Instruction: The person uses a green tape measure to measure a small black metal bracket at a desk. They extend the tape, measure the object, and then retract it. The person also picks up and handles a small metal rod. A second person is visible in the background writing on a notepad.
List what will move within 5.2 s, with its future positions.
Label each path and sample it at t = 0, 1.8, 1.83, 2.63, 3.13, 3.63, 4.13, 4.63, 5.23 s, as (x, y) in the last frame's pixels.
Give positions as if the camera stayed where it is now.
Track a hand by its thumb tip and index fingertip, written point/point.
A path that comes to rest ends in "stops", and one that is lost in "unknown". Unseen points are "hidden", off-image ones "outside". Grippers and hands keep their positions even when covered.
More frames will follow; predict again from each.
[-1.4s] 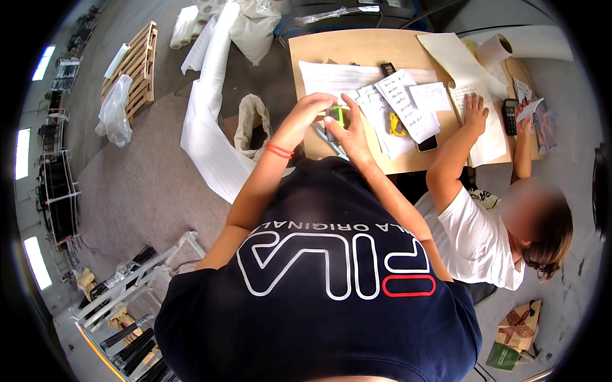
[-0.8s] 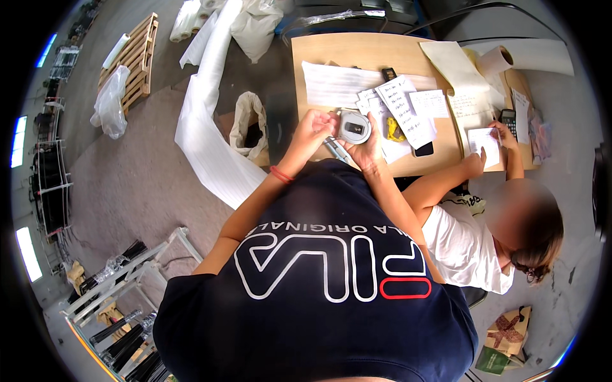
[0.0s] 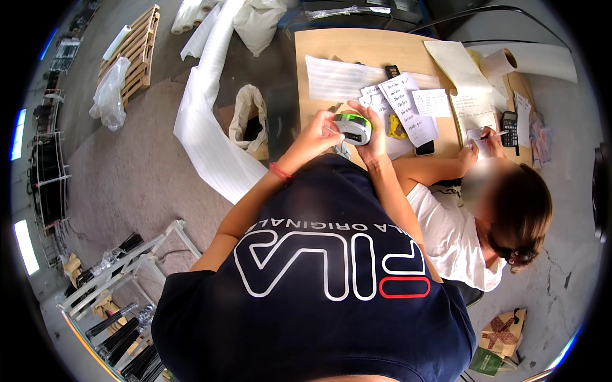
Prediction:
green tape measure: (354, 129) (332, 114) (332, 114) (339, 115) (345, 116) (346, 120) (345, 120) (339, 117) (340, 119)
left hand: (342, 136)/(338, 121) (346, 130)/(323, 95) (345, 130)/(324, 95) (333, 122)/(325, 104) (332, 120)/(327, 108) (335, 123)/(330, 114) (332, 120)/(327, 117) (318, 114)/(316, 112) (320, 117)/(318, 116)
right hand: (371, 107)/(350, 104) (344, 127)/(329, 111) (344, 127)/(330, 111) (352, 124)/(341, 106) (361, 121)/(349, 101) (365, 119)/(349, 102) (360, 120)/(344, 105) (340, 136)/(342, 104) (343, 135)/(343, 106)

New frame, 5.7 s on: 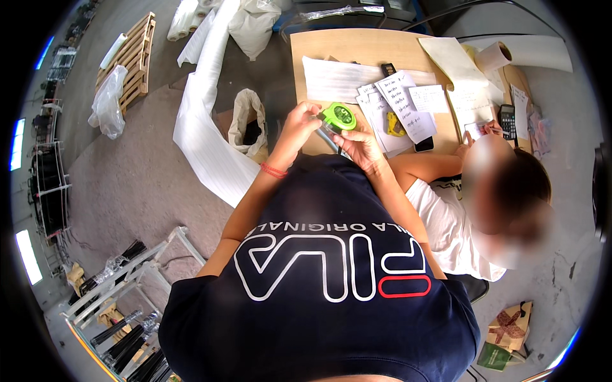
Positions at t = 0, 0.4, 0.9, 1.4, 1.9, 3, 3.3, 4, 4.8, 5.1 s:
green tape measure: (339, 117) (340, 117) (340, 115) (344, 115) (357, 113) (376, 118) (390, 120) (405, 123) (362, 115) (341, 118)
left hand: (319, 122)/(318, 115) (319, 121)/(317, 114) (318, 121)/(316, 115) (310, 121)/(308, 118) (270, 114)/(274, 116) (251, 112)/(258, 117) (251, 110)/(260, 115) (230, 112)/(237, 117) (289, 110)/(294, 115) (308, 116)/(310, 121)
right hand: (343, 133)/(343, 105) (342, 133)/(343, 104) (344, 131)/(342, 104) (348, 127)/(347, 105) (357, 124)/(360, 106) (373, 122)/(379, 113) (388, 124)/(391, 116) (404, 126)/(406, 121) (360, 121)/(362, 111) (341, 125)/(345, 112)

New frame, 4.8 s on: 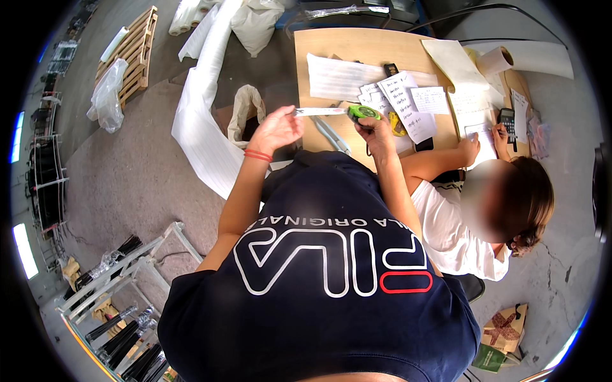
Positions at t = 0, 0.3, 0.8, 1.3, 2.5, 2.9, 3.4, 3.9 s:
green tape measure: (364, 114) (343, 116) (342, 116) (341, 117) (344, 109) stops
left hand: (291, 106)/(296, 112) (310, 113)/(312, 117) (310, 113)/(310, 116) (309, 113)/(312, 118) (335, 127)/(323, 96) (332, 125)/(322, 98) (329, 120)/(320, 103) (324, 120)/(317, 110)
right hand: (361, 119)/(364, 109) (343, 123)/(347, 110) (340, 124)/(344, 108) (341, 124)/(343, 111) (345, 127)/(350, 98) (338, 125)/(348, 98) (335, 130)/(350, 92) (340, 134)/(350, 94)

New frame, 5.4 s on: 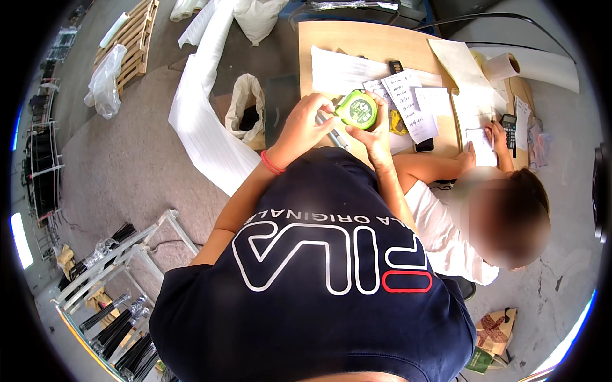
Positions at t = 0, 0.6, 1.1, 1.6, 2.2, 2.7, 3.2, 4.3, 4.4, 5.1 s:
green tape measure: (359, 110) (363, 109) (376, 106) (391, 109) (375, 113) (348, 120) (362, 114) (373, 110) (373, 110) (352, 114)
left hand: (336, 120)/(329, 109) (337, 122)/(330, 112) (337, 125)/(329, 117) (327, 125)/(322, 118) (317, 127)/(313, 121) (320, 130)/(317, 123) (318, 120)/(314, 117) (350, 127)/(346, 106) (351, 128)/(346, 105) (350, 138)/(344, 100)
right hand: (347, 128)/(367, 93) (351, 125)/(370, 93) (365, 117)/(386, 94) (380, 116)/(400, 99) (364, 122)/(382, 103) (339, 135)/(351, 106) (355, 124)/(366, 107) (395, 116)/(369, 100) (395, 115)/(368, 100) (374, 124)/(354, 102)

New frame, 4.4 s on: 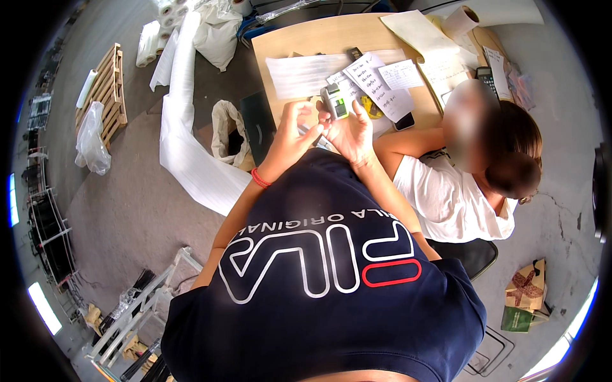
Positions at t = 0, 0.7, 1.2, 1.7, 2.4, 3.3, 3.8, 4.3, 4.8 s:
green tape measure: (336, 102) (317, 112) (315, 113) (317, 112) (317, 114) (319, 110) stops
left hand: (320, 126)/(309, 105) (323, 135)/(307, 101) (324, 134)/(313, 105) (320, 133)/(303, 102) (321, 134)/(304, 102) (316, 130)/(296, 99) (312, 127)/(294, 97) (299, 121)/(289, 99) (289, 114)/(292, 103)
right hand: (358, 100)/(329, 94) (338, 116)/(315, 100) (333, 120)/(314, 101) (336, 117)/(313, 99) (337, 118)/(313, 100) (340, 114)/(311, 99) (341, 115)/(313, 98) stops

